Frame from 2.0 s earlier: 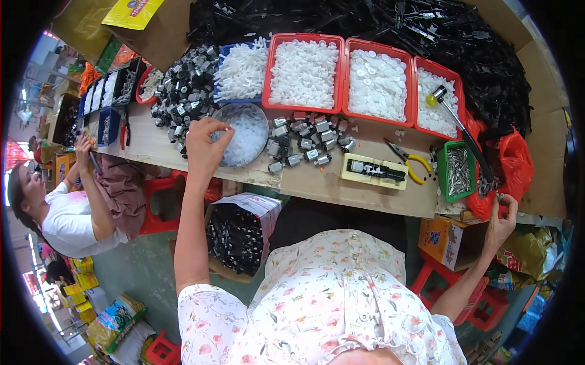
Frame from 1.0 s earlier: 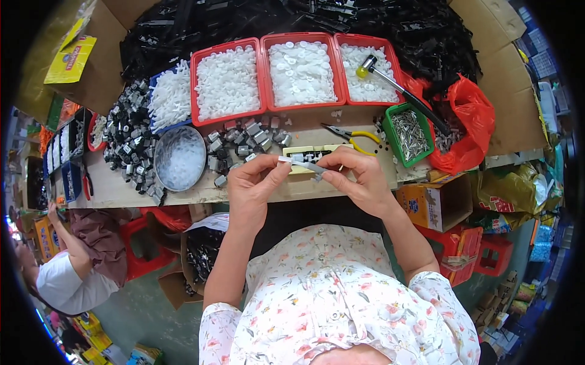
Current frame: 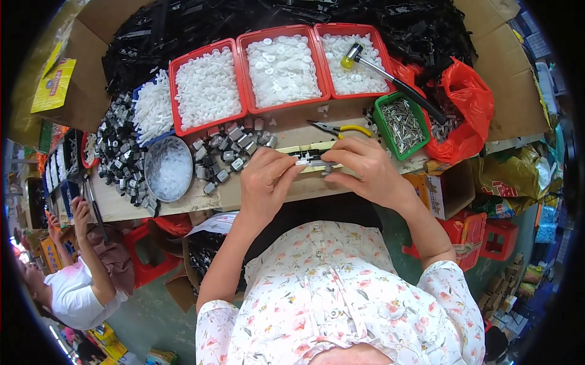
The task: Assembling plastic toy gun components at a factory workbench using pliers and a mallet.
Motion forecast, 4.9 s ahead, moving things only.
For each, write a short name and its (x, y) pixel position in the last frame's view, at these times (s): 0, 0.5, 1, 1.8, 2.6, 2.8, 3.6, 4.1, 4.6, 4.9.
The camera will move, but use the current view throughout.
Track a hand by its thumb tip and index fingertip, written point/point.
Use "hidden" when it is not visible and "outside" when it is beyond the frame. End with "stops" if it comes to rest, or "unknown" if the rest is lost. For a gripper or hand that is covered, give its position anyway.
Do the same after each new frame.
mallet with yellow tip and black grip: (391, 78) (391, 78) (391, 78) (391, 78) (391, 78) (391, 78) (391, 78) (391, 75) (373, 162) (365, 168)
black toy gun housing cover: hidden hidden hidden hidden (310, 144) (305, 156) (311, 156) stops
left hand: (298, 169)/(296, 160) (303, 165)/(300, 152) (310, 163)/(312, 153) (305, 158)/(304, 149) (282, 149)/(286, 152) (276, 155)/(278, 154) (304, 171)/(307, 154) (297, 173)/(306, 153) stops
right hand: (331, 179)/(329, 157) (339, 166)/(336, 151) (336, 167)/(334, 151) (419, 32)/(411, 24) (340, 152)/(338, 129) (329, 162)/(328, 144) (325, 164)/(324, 147) (385, 74)/(387, 66) (374, 167)/(374, 158) (366, 173)/(364, 157)

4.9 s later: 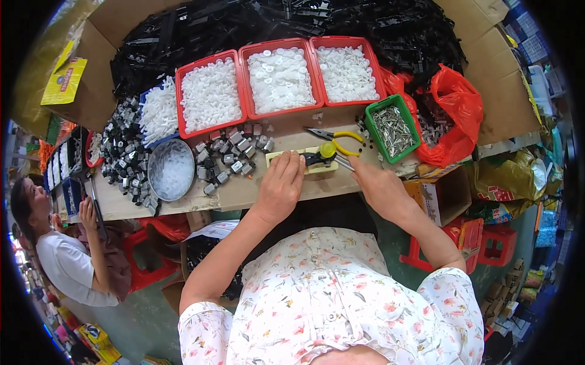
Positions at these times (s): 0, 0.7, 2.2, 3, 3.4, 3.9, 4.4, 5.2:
mallet with yellow tip and black grip: (356, 171) (323, 167) (381, 139) (383, 91) stops
yellow-handled pliers: (334, 138) (334, 138) (334, 138) (331, 130) (344, 130) (341, 167) (341, 180) (340, 136)
black toy gun housing half with mechanism: hidden hidden hidden (300, 150) (274, 162) (303, 172) (288, 207) hidden
black toy gun housing cover: (308, 159) (299, 160) (305, 157) (302, 145) (276, 158) (304, 170) (288, 206) hidden
left hand: (295, 175)/(302, 157) (311, 189)/(312, 166) (302, 170)/(299, 157) (309, 157)/(296, 135) (285, 161)/(285, 154) (312, 178)/(304, 162) (303, 185)/(313, 200) (201, 164)/(202, 157)
right hand: (357, 176)/(355, 161) (330, 173)/(318, 152) (381, 144)/(380, 131) (350, 150)/(350, 139) (359, 137)/(356, 132) (356, 175)/(350, 169) (351, 186)/(346, 180) (353, 152)/(347, 137)

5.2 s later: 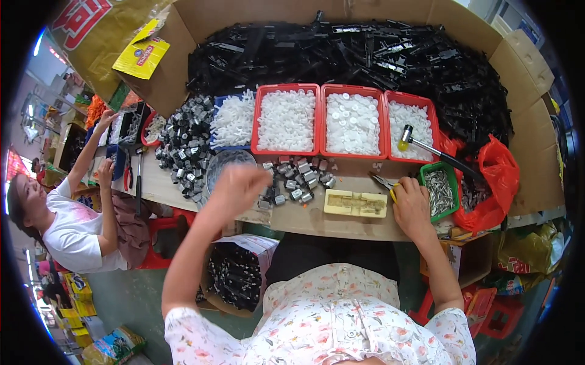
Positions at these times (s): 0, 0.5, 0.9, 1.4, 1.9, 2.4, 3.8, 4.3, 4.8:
black toy gun housing half: hidden hidden (266, 64) (386, 184) (354, 201) (354, 202) hidden (352, 204) (352, 204)
small silver motor: hidden hidden hidden hidden hidden hidden hidden (323, 180) (322, 192)
left hand: (264, 182)/(265, 176) (228, 80)/(230, 81) (264, 72)/(261, 68) (377, 209)/(375, 192) (318, 214)/(318, 202) (306, 213)/(307, 203) (321, 196)/(321, 188) (317, 188)/(317, 175) (317, 193)/(322, 185)
right hand: (399, 204)/(397, 190) (394, 209)/(395, 189) (404, 187)/(399, 174) (402, 200)/(400, 190) (374, 214)/(369, 207) (378, 215)/(369, 206) (327, 181)/(329, 176) (328, 188)/(326, 171) (332, 199)/(327, 182)

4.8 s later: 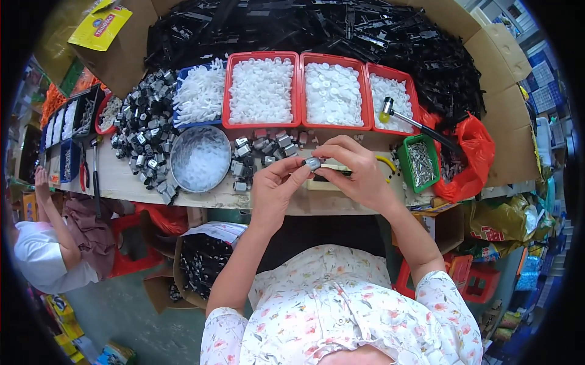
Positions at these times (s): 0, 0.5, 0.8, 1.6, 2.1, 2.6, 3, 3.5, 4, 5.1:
small silver motor: (313, 163) (328, 174) stops
small white plastic gear: hidden hidden hidden hidden hidden hidden (260, 94) (327, 149) (347, 159) (344, 178)
thin metal axle pin: hidden hidden hidden hidden hidden hidden hidden (338, 153) (350, 162) (339, 180)
left hand: (304, 166)/(308, 157) (311, 166)/(317, 187) (302, 171)/(297, 175) (317, 191)/(316, 174) (271, 107)/(269, 100) (261, 97)/(260, 97) (272, 90)/(268, 90) (315, 141)/(319, 134) (332, 155)/(333, 147) (338, 187)/(336, 170)
right hand: (322, 172)/(316, 153) (332, 185)/(332, 170) (325, 180)/(326, 167) (374, 173)/(376, 156) (418, 167)/(419, 163) (422, 165)/(423, 162) (419, 164)/(421, 161) (343, 159)/(347, 154) (354, 164)/(359, 159) (345, 183)/(347, 178)

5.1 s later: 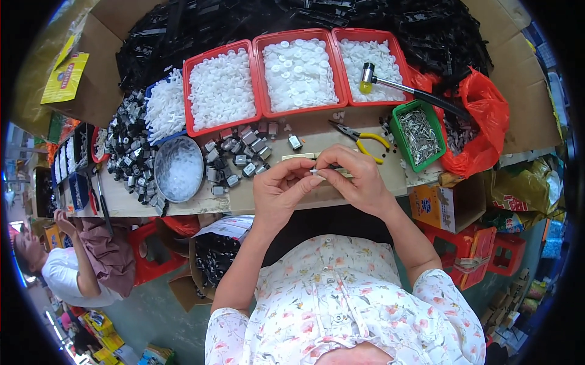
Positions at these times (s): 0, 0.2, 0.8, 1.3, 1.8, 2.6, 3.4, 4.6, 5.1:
round white plastic gear: hidden hidden hidden hidden hidden hidden (313, 117) hidden (329, 161)
left hand: (315, 180)/(312, 159) (308, 176)/(301, 157) (309, 186)/(310, 170) (309, 183)/(309, 170) (303, 129)/(300, 119) (284, 68)/(285, 67) (312, 120)/(310, 110) (333, 152)/(335, 138) (326, 166)/(327, 155)
right hand: (323, 174)/(324, 168) (322, 164)/(323, 158) (321, 165)/(320, 158) (324, 164)/(323, 157) (420, 134)/(422, 129) (418, 133)/(420, 131) (414, 138)/(417, 134) (385, 152)/(384, 143) (345, 167)/(345, 161)

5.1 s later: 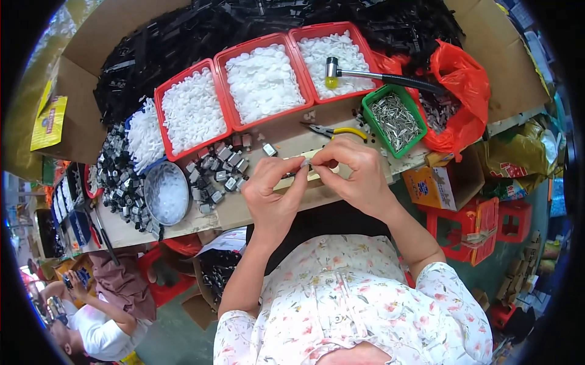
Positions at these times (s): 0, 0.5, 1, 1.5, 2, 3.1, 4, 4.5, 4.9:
round white plastic gear: (304, 163) (310, 164) (302, 169) (291, 170) (290, 170) (292, 168) (289, 172) stops
left hand: (303, 169)/(301, 158) (305, 175)/(309, 163) (304, 183)/(299, 163) (295, 183)/(281, 162) (287, 186)/(280, 171) (292, 186)/(294, 173) (324, 91)/(326, 91) (320, 90)/(318, 88) (320, 89)/(318, 86)
right hand: (321, 167)/(320, 161) (315, 167)/(313, 159) (313, 173)/(310, 165) (308, 170)/(305, 164) (307, 173)/(304, 169) (338, 152)/(332, 141) (399, 122)/(401, 117) (400, 122)/(401, 117) (396, 119)/(398, 112)

